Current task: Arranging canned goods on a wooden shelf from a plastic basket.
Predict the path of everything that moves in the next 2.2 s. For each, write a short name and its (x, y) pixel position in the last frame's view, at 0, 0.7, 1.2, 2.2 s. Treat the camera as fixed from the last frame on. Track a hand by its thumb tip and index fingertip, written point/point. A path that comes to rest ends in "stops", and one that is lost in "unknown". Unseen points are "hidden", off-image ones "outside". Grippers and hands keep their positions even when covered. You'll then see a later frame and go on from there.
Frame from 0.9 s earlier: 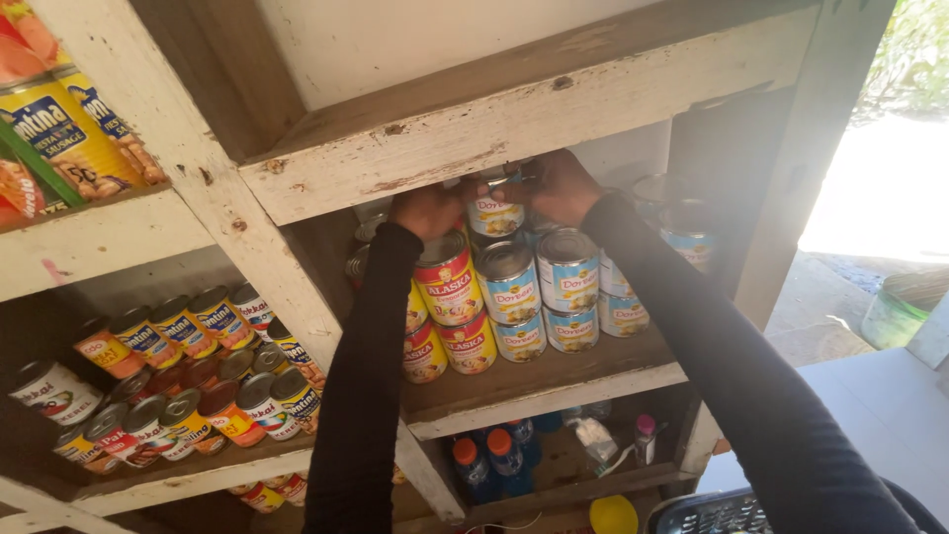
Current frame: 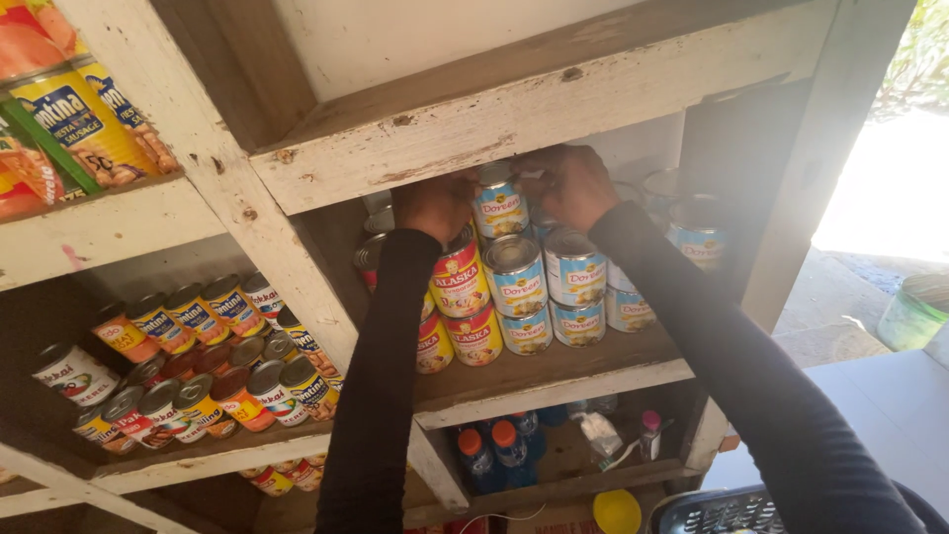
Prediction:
left hand: (479, 189)/(473, 183) (479, 195)/(480, 185) (480, 197)/(472, 177) (489, 207)/(482, 178)

